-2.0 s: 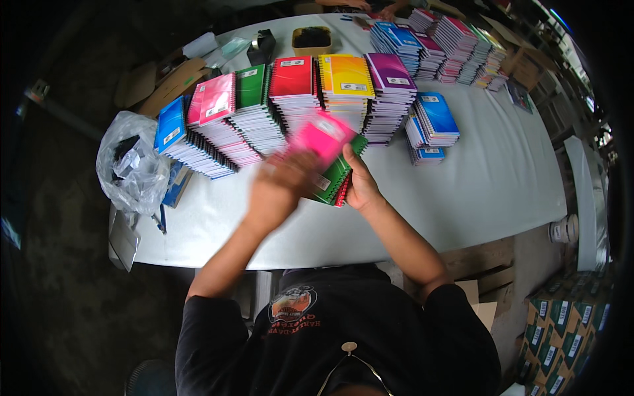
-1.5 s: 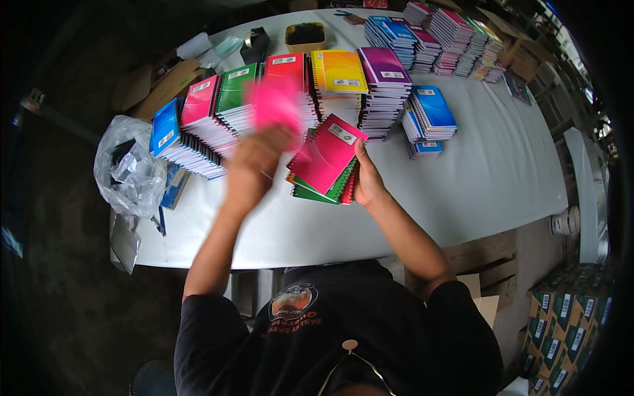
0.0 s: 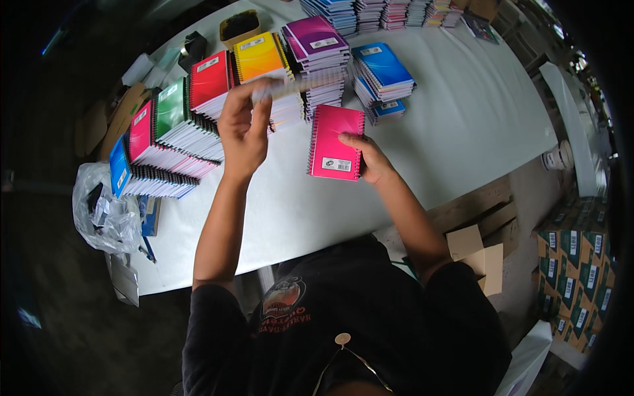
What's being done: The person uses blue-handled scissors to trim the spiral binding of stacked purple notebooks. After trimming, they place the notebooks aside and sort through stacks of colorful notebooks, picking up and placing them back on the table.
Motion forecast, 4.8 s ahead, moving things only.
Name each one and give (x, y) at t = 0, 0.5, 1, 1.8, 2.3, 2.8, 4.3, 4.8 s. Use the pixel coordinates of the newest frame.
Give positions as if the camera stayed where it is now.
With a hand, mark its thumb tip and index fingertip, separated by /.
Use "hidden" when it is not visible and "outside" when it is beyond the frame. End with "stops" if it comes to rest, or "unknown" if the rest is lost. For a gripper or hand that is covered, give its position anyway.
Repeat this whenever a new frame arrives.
bundle of assorted spiral notebooks: (336, 144) (319, 170) (294, 177) (309, 189) (309, 193) (331, 156) (382, 53) (382, 53)
yellow spiral notebook: (302, 84) (322, 170) hidden hidden hidden hidden hidden hidden
blue spiral notebook: (120, 165) (121, 156) (293, 180) hidden hidden (332, 157) (379, 46) (379, 46)
yellow spiral notebook: (260, 55) (260, 55) (260, 55) (260, 55) (260, 55) (260, 55) (251, 55) (343, 139)
left hand: (274, 102)/(276, 90) (135, 162)/(114, 145) (287, 205)/(252, 173) (323, 214)/(292, 180) (319, 211)/(298, 187) (337, 183)/(326, 148) (275, 74)/(262, 48) (325, 158)/(330, 127)
right hand: (342, 136)/(330, 134) (327, 160)/(308, 163) (298, 186)/(289, 159) (315, 209)/(315, 167) (310, 215)/(315, 172) (340, 167)/(340, 133) (364, 139)/(346, 135) (363, 131)/(340, 132)

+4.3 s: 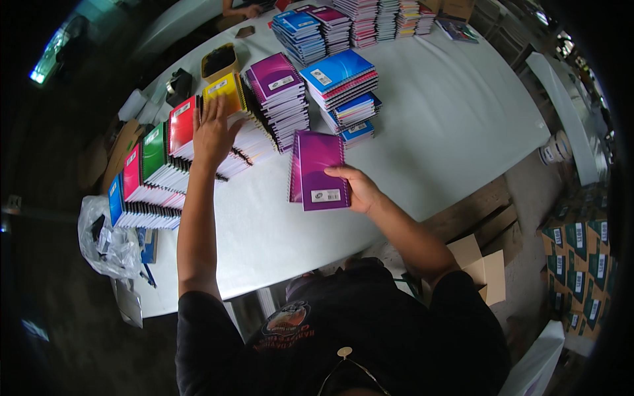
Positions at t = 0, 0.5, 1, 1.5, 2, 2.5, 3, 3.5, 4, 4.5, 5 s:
bundle of assorted spiral notebooks: (320, 171) (322, 174) (298, 191) (297, 215) (286, 220) (287, 233) (281, 253) (278, 236) (294, 202) (282, 198) (280, 212)
yellow spiral notebook: (224, 96) (313, 167) (295, 195) (311, 225) (291, 236) (269, 228) hidden hidden hidden hidden hidden
red spiral notebook: (182, 125) (182, 125) (279, 162) (280, 183) (298, 163) (282, 215) hidden hidden hidden hidden hidden
green spiral notebook: (154, 151) (154, 151) (154, 151) (154, 151) (279, 202) (296, 248) (294, 233) (293, 218) (292, 202) hidden hidden
green spiral notebook: hidden hidden hidden hidden (163, 163) (163, 163) (163, 163) (163, 163) (163, 163) (271, 200) (269, 214)
red spiral notebook: hidden hidden (194, 125) (194, 125) (194, 125) (194, 125) (194, 125) (194, 125) (194, 125) (194, 125) (250, 223)
left hand: (244, 113)/(229, 91) (293, 188)/(293, 159) (252, 197)/(259, 187) (197, 168)/(187, 148) (261, 227)/(259, 211) (277, 242)/(268, 220) (284, 270)/(272, 239) (281, 247)/(269, 227) (236, 190)/(213, 167) (233, 170)/(216, 145) (244, 204)/(242, 202)
right hand: (327, 167)/(313, 164) (329, 158)/(310, 161) (322, 154)/(291, 168) (303, 191)/(282, 199) (292, 216)/(279, 206) (287, 240)/(277, 228) (307, 271)/(285, 226) (296, 236)/(284, 216) (293, 201)/(288, 191) (286, 189)/(278, 188) (292, 189)/(270, 198)

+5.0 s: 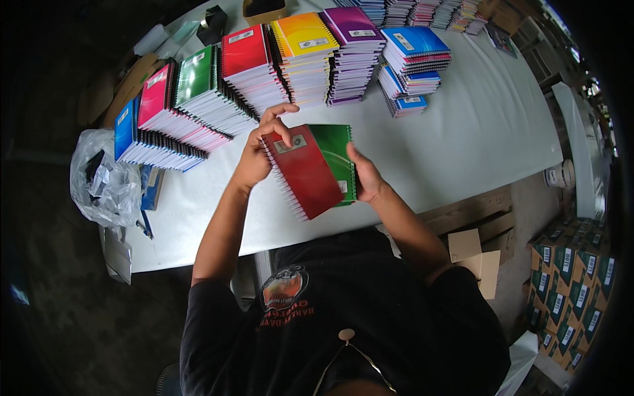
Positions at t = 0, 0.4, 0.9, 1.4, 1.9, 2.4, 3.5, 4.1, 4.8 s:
bundle of assorted spiral notebooks: (330, 165) (311, 166) (312, 184) (300, 183) (294, 178) (295, 180) (326, 156) (326, 151) (325, 171)
red spiral notebook: (302, 171) (307, 174) (311, 189) (298, 185) (292, 178) (305, 221) hidden hidden hidden
pink spiral notebook: (155, 94) (155, 94) (155, 94) (155, 94) (156, 93) (290, 174) (326, 159) (326, 190) (326, 207)
red spiral notebook: (244, 50) (244, 50) (244, 50) (244, 50) (244, 50) (244, 50) (244, 50) (326, 148) (323, 169)
blue spiral notebook: (126, 128) (126, 128) (126, 128) (126, 128) (126, 128) (126, 128) (126, 128) (130, 122) (228, 212)
left hand: (296, 149)/(296, 145) (302, 186)/(293, 151) (314, 197)/(309, 181) (138, 148)/(127, 126) (161, 111)/(157, 95) (205, 145)/(201, 115) (284, 115)/(258, 81) (150, 141)/(134, 116) (238, 194)/(203, 184)
right hand: (352, 142)/(318, 149) (316, 189)/(319, 154) (311, 191)/(312, 164) (301, 181)/(296, 166) (296, 169)/(289, 161) (317, 168)/(297, 172) (328, 157)/(319, 145) (335, 143)/(320, 138) (332, 163)/(325, 152)

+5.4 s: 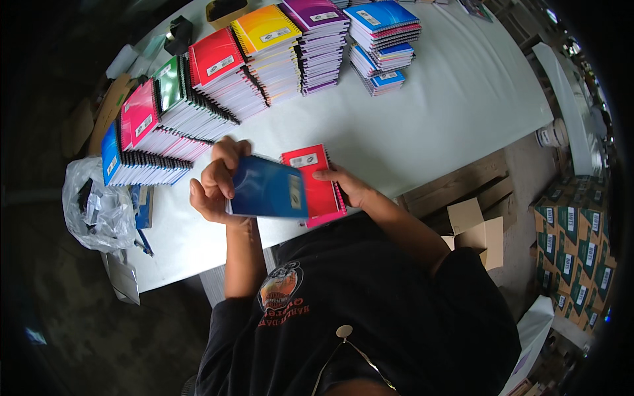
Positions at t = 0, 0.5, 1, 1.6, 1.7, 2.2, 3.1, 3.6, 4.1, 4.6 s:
bundle of assorted spiral notebooks: (315, 185) (318, 187) (324, 183) (334, 168) (328, 171) (342, 183) (346, 158) (354, 155) (341, 159) (332, 155)
pink spiral notebook: (325, 217) (323, 211) (329, 200) (334, 172) (336, 175) hidden hidden hidden hidden hidden
red spiral notebook: (313, 178) (277, 174) (271, 200) (263, 196) (303, 199) (320, 183) (347, 157) (359, 154) hidden hidden
blue spiral notebook: (268, 188) (317, 168) (310, 164) (285, 163) (285, 163) (285, 163) (306, 140) (345, 130) hidden hidden
left hand: (197, 176)/(232, 191) (281, 163)/(263, 154) (283, 186)/(244, 179) (259, 183)/(236, 161) (285, 178)/(265, 154) (346, 201)/(326, 165) (303, 160)/(276, 148) (334, 162)/(332, 143) (343, 179)/(323, 140) (346, 175)/(338, 158)
right hand: (316, 173)/(305, 165) (324, 160)/(310, 162) (327, 162)/(319, 164) (338, 152)/(333, 144) (335, 157)/(325, 150) (339, 198)/(340, 154) (344, 154)/(342, 149) (358, 146)/(353, 144) (345, 181)/(354, 133) (339, 178)/(343, 138)

